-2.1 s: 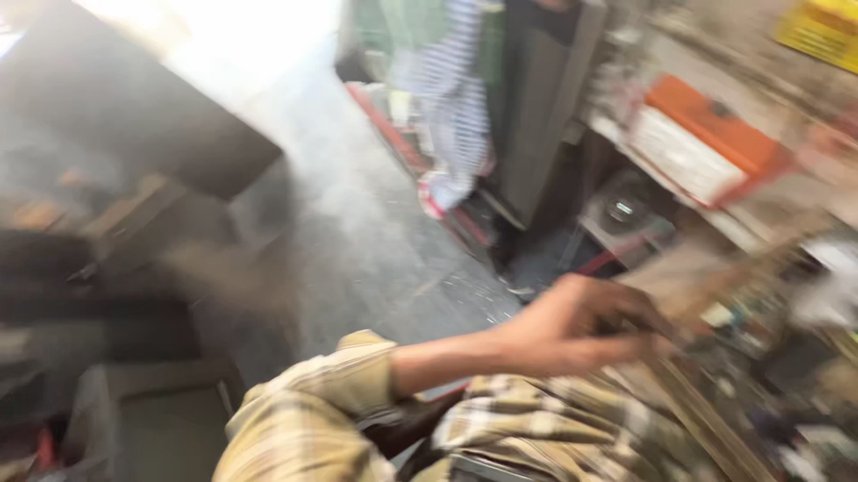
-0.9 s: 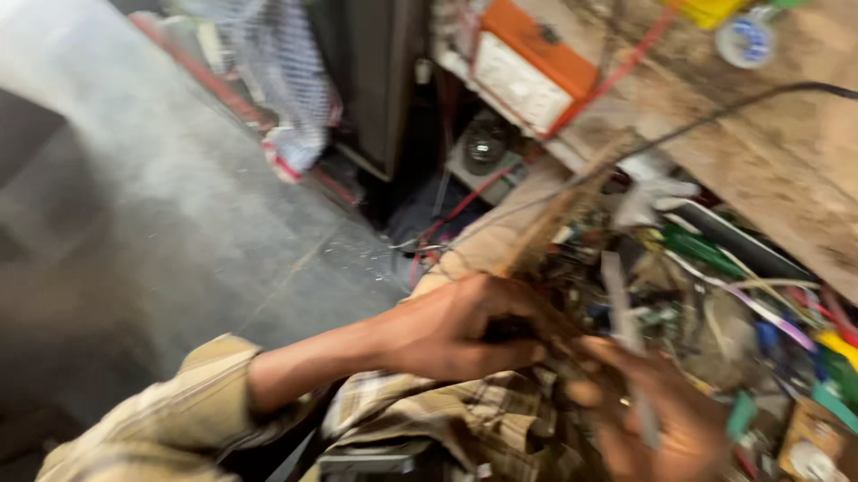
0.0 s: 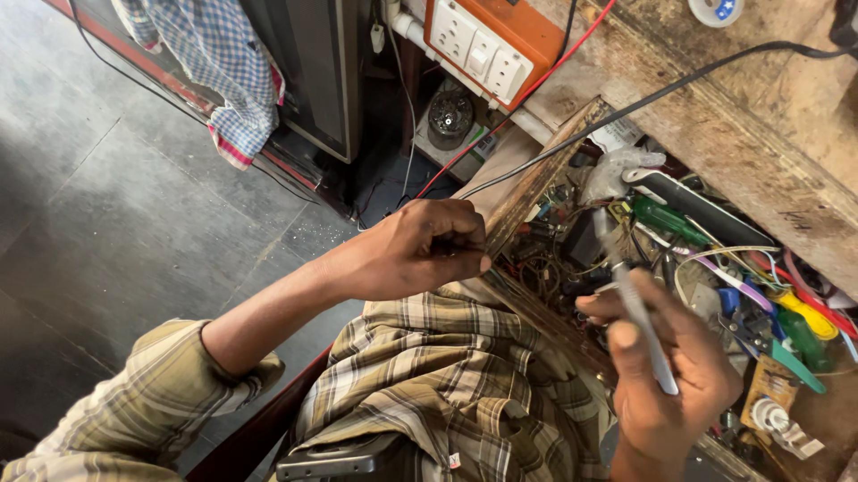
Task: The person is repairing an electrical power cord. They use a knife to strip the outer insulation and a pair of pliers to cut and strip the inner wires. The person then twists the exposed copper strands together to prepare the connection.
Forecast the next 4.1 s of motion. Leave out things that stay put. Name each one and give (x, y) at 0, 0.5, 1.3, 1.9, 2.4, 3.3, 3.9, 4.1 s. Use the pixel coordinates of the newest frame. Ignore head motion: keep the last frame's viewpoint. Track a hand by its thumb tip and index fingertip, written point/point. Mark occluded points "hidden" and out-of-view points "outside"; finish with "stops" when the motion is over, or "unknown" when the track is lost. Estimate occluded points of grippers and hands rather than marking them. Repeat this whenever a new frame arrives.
black power cord: (563, 146) (580, 137) (583, 139) (572, 143) stops
slim metal knife: (635, 308) (628, 315) (576, 317) (564, 293) (554, 312) (546, 334) stops
right hand: (619, 322)/(642, 280) (597, 311)/(599, 294) (537, 306)/(535, 286) (537, 288)/(531, 274) (522, 301)/(518, 282) (511, 315)/(505, 289) (514, 323)/(510, 291) (517, 326)/(510, 292)

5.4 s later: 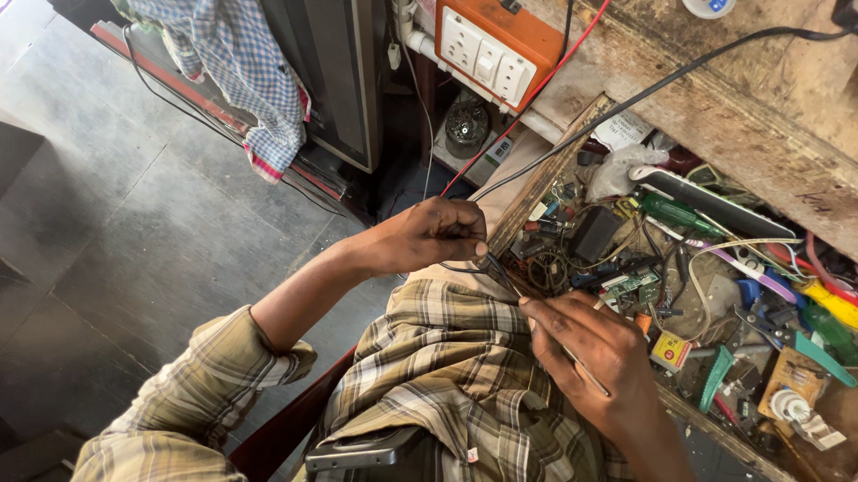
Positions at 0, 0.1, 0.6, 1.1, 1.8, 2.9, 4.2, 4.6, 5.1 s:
black power cord: (566, 143) (566, 142) (573, 135) (610, 133) (643, 120) (605, 139) (597, 147) (598, 150) (628, 137)
slim metal knife: (560, 343) (557, 346) (570, 349) (697, 358) (698, 320) stops
left hand: (484, 253)/(474, 252) (485, 252)/(475, 252) (485, 251)/(472, 251) (513, 272)/(520, 264) (597, 315)/(606, 297) (582, 307)/(596, 296) (577, 376)/(569, 371) (569, 391)/(538, 388) (588, 376)/(565, 375)
right hand: (534, 332)/(526, 299) (534, 332)/(527, 300) (548, 336)/(542, 308) (711, 346)/(714, 305) (615, 315)/(628, 299) (559, 330)/(558, 305) (599, 329)/(586, 321) (607, 333)/(590, 322) (616, 346)/(583, 342)

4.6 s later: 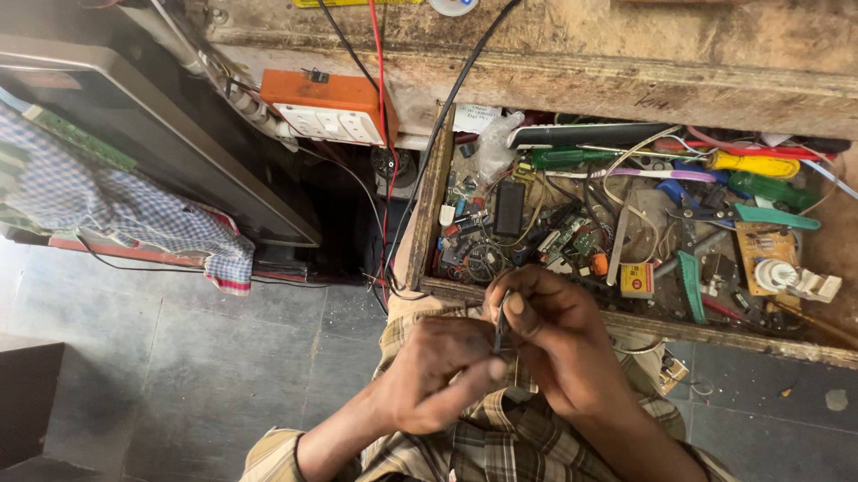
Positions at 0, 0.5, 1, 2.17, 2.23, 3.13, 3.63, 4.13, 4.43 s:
black power cord: (429, 150) (442, 130) (443, 134) (449, 138) (439, 140) (390, 191) (367, 216) (334, 203) (337, 192)
teal-handled wire stripping pliers: (717, 236) (717, 236) (717, 236) (717, 236) (717, 236) hidden hidden (540, 266) (434, 306)
left hand: (500, 372)/(480, 380) (512, 352)/(501, 356) (489, 329)/(472, 366) (495, 342)/(496, 318) (490, 330)/(488, 319) (376, 279)/(409, 281) (374, 266)/(403, 271) (331, 308)/(336, 296) (338, 326)/(329, 319)
right hand: (513, 304)/(502, 299) (510, 319)/(494, 323) (520, 313)/(496, 322) (518, 346)/(497, 325) (544, 317)/(533, 269) unknown

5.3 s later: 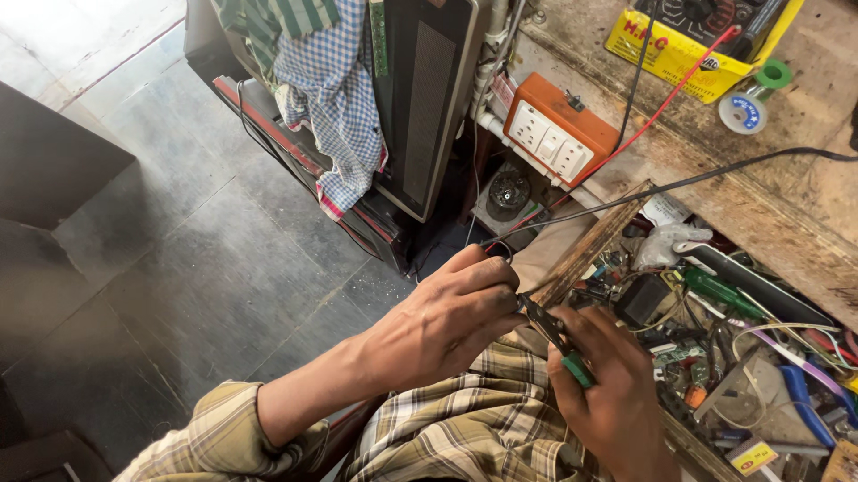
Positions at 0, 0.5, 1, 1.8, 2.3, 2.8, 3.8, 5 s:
black power cord: (597, 209) (604, 215) (603, 219) (596, 223) (604, 225) stops
teal-handled wire stripping pliers: (560, 348) (555, 355) (557, 361) (561, 353) (554, 363) (558, 357) (534, 357) (578, 346)
left hand: (518, 330)/(514, 317) (527, 331)/(519, 318) (520, 341)/(514, 332) (539, 333)/(488, 322) (539, 337)/(489, 334) (544, 334)/(495, 332) (533, 349)/(496, 323) (528, 321)/(468, 315)
right hand: (551, 350)/(559, 311) (526, 349)/(530, 306) (536, 348)/(549, 319) (545, 351)/(561, 318) (527, 368)/(522, 335) (534, 365)/(527, 324) (527, 377)/(510, 348) (544, 352)/(544, 336)

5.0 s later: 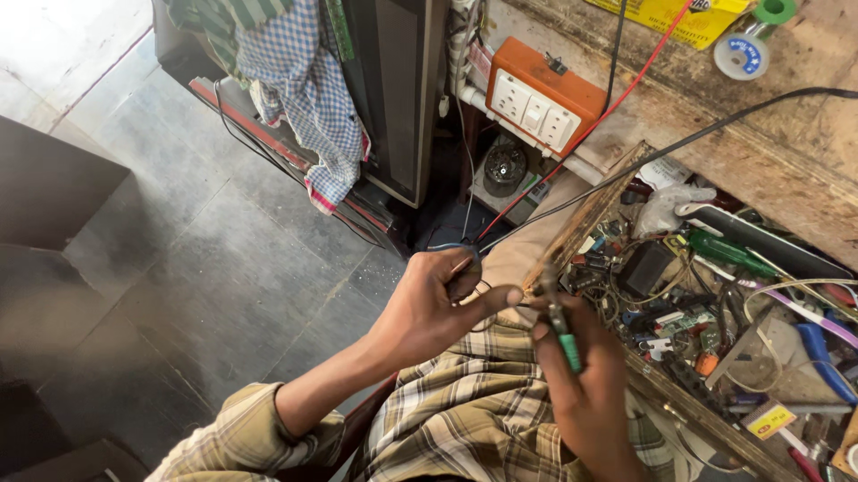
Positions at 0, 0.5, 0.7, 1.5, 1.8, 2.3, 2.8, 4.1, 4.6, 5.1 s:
black power cord: (587, 193) (603, 199) (605, 199) (611, 200) (622, 199) (616, 199) (614, 200) (615, 200) stops
teal-handled wire stripping pliers: (562, 328) (602, 327) (636, 310) (649, 318) (662, 342) (564, 336) (560, 337) (603, 332) (642, 284) (580, 325)
left hand: (516, 302)/(454, 303) (531, 385)/(528, 360) (544, 344)/(544, 343) (537, 342)/(522, 345) (534, 315)/(531, 327) (524, 301)/(519, 307) (523, 302)/(527, 301) (541, 324)/(482, 333) (549, 327)/(549, 323) (532, 289)/(537, 282)
right hand: (538, 330)/(537, 314) (546, 328)/(574, 296) (563, 328)/(594, 290) (574, 325)/(603, 300) (605, 330)/(631, 300) (550, 362)/(585, 295) (551, 361)/(574, 310) (575, 333)/(584, 310) (580, 292)/(596, 268) (572, 336)/(596, 285)

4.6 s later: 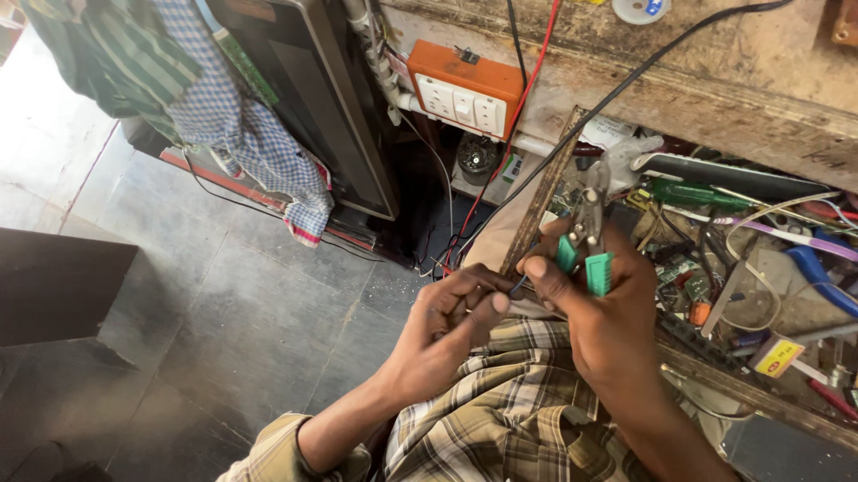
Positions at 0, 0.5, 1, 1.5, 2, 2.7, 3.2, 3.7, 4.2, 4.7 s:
black power cord: (543, 166) (545, 165) (538, 163) (540, 163) (535, 165) (527, 155) (500, 176) (545, 152) (540, 153) (547, 157)
teal-handled wire stripping pliers: (589, 241) (544, 297) (535, 299) (536, 297) (535, 302) (518, 308) (610, 265) (710, 259) (565, 306) (543, 306)
left hand: (508, 308)/(510, 302) (482, 275)/(490, 266) (478, 276)/(483, 269) (476, 277)/(482, 272) (502, 294)/(458, 320) (502, 325)/(495, 309) (507, 313)/(505, 285) (482, 276)/(491, 284) (477, 274)/(491, 295) (490, 296)/(489, 311)
right hand: (530, 266)/(544, 237) (541, 309)/(549, 253) (533, 325)/(541, 253) (543, 314)/(545, 267) (537, 322)/(540, 271) (496, 296)/(511, 261) (551, 269)/(578, 257) (633, 246)/(647, 248) (561, 315)/(555, 256) (546, 326)/(538, 257)

